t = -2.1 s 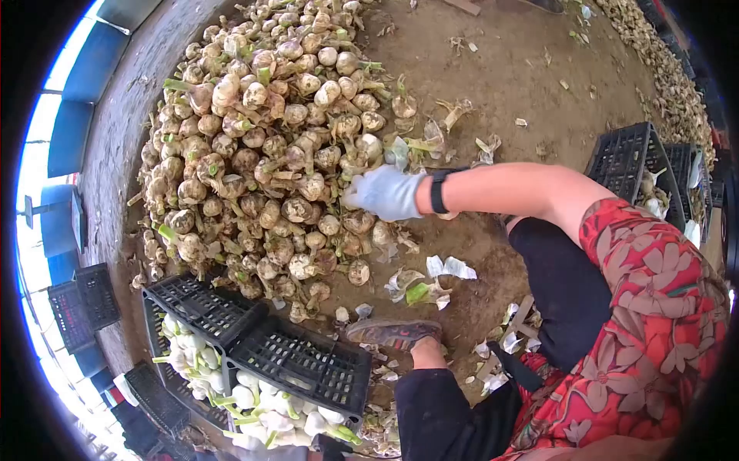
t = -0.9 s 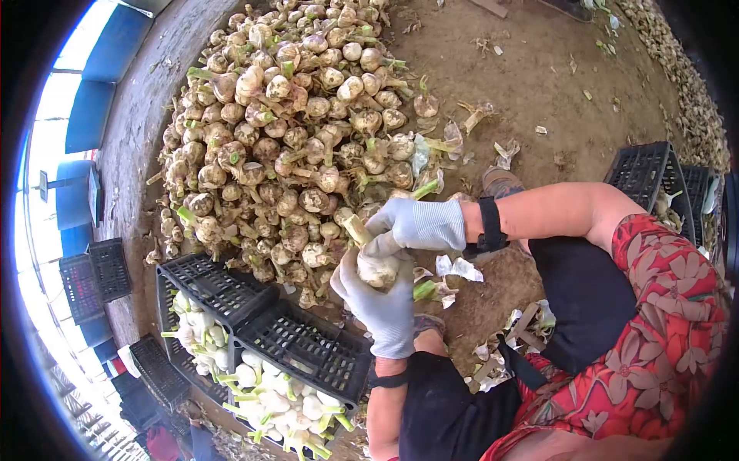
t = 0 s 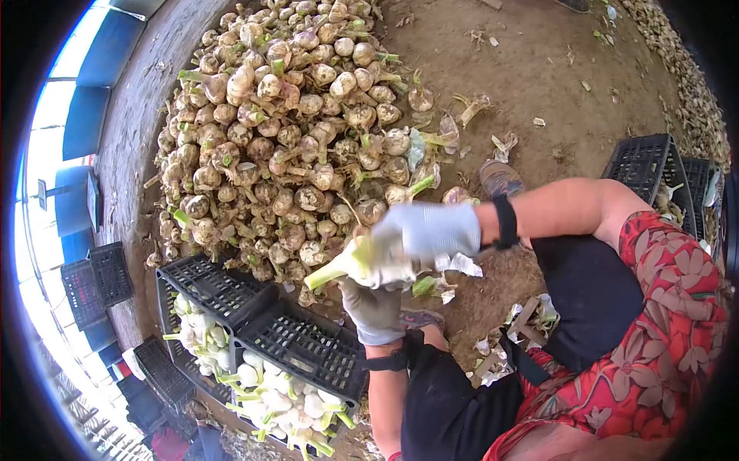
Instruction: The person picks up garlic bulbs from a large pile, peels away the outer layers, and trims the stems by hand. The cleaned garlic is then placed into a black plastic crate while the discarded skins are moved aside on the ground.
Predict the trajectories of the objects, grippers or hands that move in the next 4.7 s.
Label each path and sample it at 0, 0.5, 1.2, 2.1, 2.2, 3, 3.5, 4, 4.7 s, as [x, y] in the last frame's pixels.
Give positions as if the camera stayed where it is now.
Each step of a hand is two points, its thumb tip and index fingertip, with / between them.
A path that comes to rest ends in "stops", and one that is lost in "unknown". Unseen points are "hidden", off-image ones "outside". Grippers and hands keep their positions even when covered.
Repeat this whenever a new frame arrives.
garlic bulb with green stem: [367, 263] [354, 252] [364, 260] [324, 292] [324, 292] hidden hidden hidden hidden
garlic bulb with green stem: hidden hidden hidden hidden hidden [392, 219] [357, 236] [367, 241] [388, 251]
left hand: [335, 277]/[357, 249] [340, 280]/[351, 247] [351, 291]/[344, 253] [298, 293]/[314, 264] [298, 294]/[315, 264] [258, 445]/[242, 451] [393, 237]/[320, 229] [349, 251]/[352, 227] [358, 248]/[379, 238]
right hand: [397, 261]/[377, 264] [371, 267]/[353, 220] [365, 224]/[360, 220] [402, 243]/[387, 229] [391, 266]/[372, 251] [411, 209]/[402, 194] [354, 214]/[348, 215] [387, 225]/[364, 211] [412, 220]/[397, 219]

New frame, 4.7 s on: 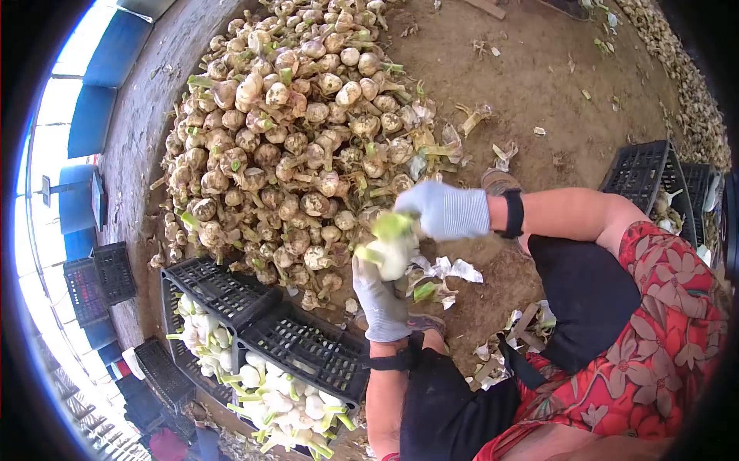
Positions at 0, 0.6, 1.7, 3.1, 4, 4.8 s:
garlic bulb with green stem: [390, 256] [396, 259] [370, 270] hidden hidden hidden
garlic bulb with green stem: hidden hidden hidden [448, 208] [390, 252] [378, 245]
left hand: [362, 253]/[382, 243] [360, 265]/[372, 241] [385, 288]/[350, 251] [243, 437]/[238, 438] [412, 253]/[370, 238] [376, 254]/[366, 236]
right hand: [414, 227]/[399, 225] [400, 255]/[388, 258] [378, 254]/[380, 253] [460, 213]/[439, 203] [380, 244]/[384, 230] [404, 252]/[395, 254]

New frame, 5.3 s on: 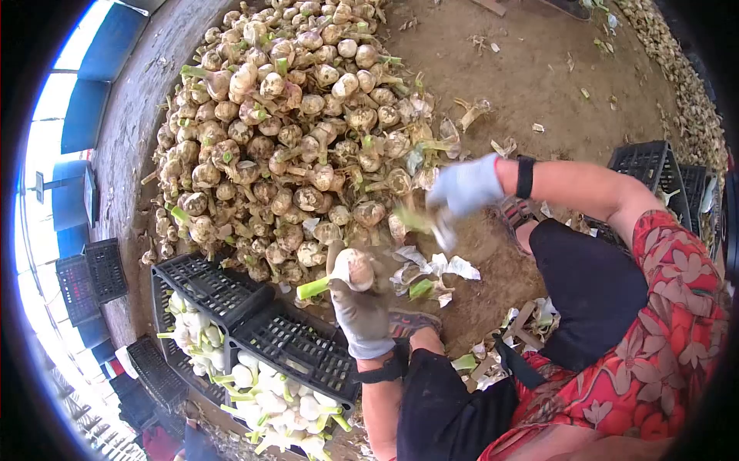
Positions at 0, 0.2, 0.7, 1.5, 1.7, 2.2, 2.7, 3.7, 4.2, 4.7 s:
garlic bulb with green stem: [353, 270] [357, 255] [357, 250] [358, 275] [345, 280] [344, 271] [359, 297] [391, 275] [408, 291] [394, 285]
garlic bulb with green stem: hidden hidden hidden hidden hidden hidden [379, 182] [383, 249] [388, 261] [378, 248]
white and green garlic peel: [430, 224] [476, 263] stops
left hand: [336, 282]/[336, 246] [364, 269]/[337, 240] [376, 257]/[346, 237] [334, 263]/[351, 250] [362, 272]/[344, 256] [330, 273]/[336, 251] [335, 287]/[338, 277] [404, 259]/[362, 238] [390, 266]/[373, 234] [346, 265]/[372, 238]
right hand: [440, 220]/[434, 207] [399, 272]/[390, 235] [382, 243]/[375, 234] [399, 224]/[394, 227] [450, 280]/[448, 270] [376, 287]/[376, 271] [387, 202]/[383, 189] [369, 255]/[385, 228] [391, 237]/[387, 237] [395, 231]/[382, 226]

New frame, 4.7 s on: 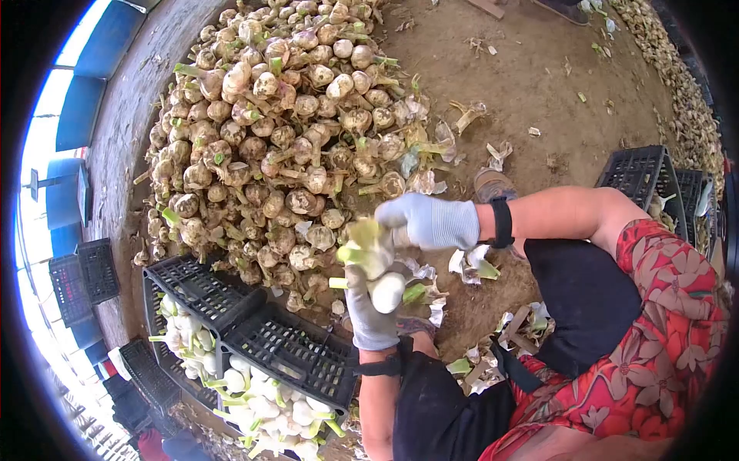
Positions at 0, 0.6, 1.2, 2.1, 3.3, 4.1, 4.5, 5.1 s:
garlic bulb with green stem: [388, 292] [393, 312] [396, 318] [393, 299] [397, 295] [381, 291] [362, 273] [382, 282]
garlic bulb with green stem: [372, 254] [381, 270] [394, 279] [389, 259] [406, 232] [393, 235] [389, 241] [385, 228]
left hand: [338, 271]/[365, 243] [370, 293]/[375, 255] [368, 287]/[383, 262] [371, 264]/[374, 257] [369, 261]/[373, 254] [377, 258]/[372, 250] [347, 256]/[343, 251] [375, 255]/[367, 249]
right hand: [389, 236]/[376, 231] [403, 270]/[380, 234] [402, 264]/[388, 257] [403, 281]/[374, 242] [422, 234]/[384, 214] [393, 236]/[382, 217] [395, 237]/[376, 224] [390, 225]/[371, 211]

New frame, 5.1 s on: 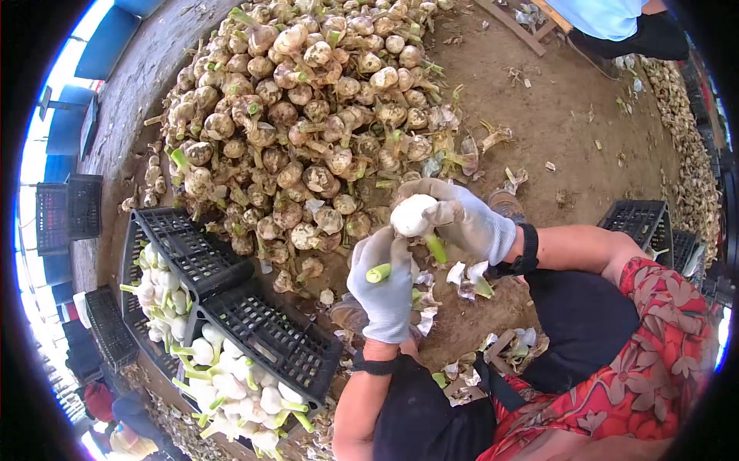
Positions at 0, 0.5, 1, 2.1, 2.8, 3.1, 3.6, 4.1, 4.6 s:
garlic bulb with green stem: [398, 271] [386, 273] [427, 282] hidden hidden hidden hidden hidden hidden
garlic bulb with green stem: [415, 216] [413, 226] [416, 243] hidden hidden hidden hidden hidden hidden
left hand: [397, 242]/[389, 234] [383, 246]/[380, 239] [397, 238]/[417, 227] [254, 275]/[229, 261] [347, 252]/[329, 242] [325, 249]/[312, 233] [332, 248]/[311, 236] [346, 242]/[315, 242] unknown
right hand: [426, 211]/[403, 197] [421, 233]/[399, 206] [423, 232]/[398, 215] [447, 361]/[406, 334] [500, 268]/[475, 250] [575, 223]/[562, 200] [663, 163]/[658, 141] [504, 125]/[502, 113] [478, 254]/[473, 237]

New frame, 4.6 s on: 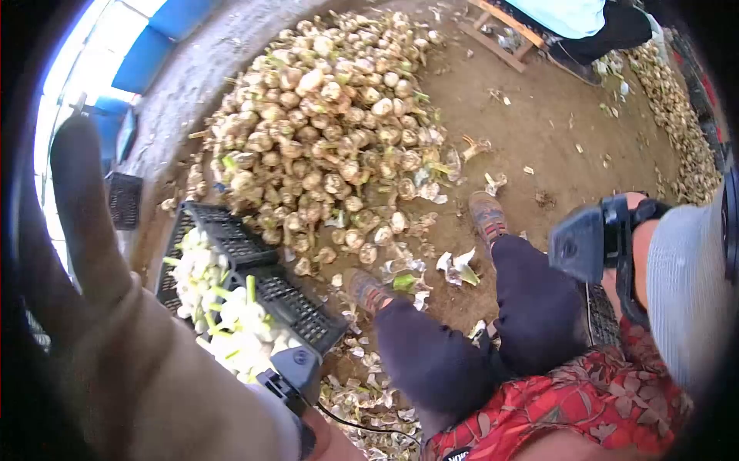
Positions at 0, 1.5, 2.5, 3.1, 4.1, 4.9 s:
garlic bulb with green stem: hidden [382, 182] [380, 209] [376, 215] [368, 219] [371, 228]
left hand: [105, 297]/[44, 199] [365, 227]/[355, 220] [394, 220]/[370, 195] [391, 227]/[367, 201] [347, 222]/[367, 206] [348, 217]/[371, 213]
right hand: [431, 219]/[429, 209] [375, 181]/[369, 178] [373, 202]/[379, 200] [386, 204]/[381, 205] [391, 184]/[382, 185] [401, 205]/[394, 189]

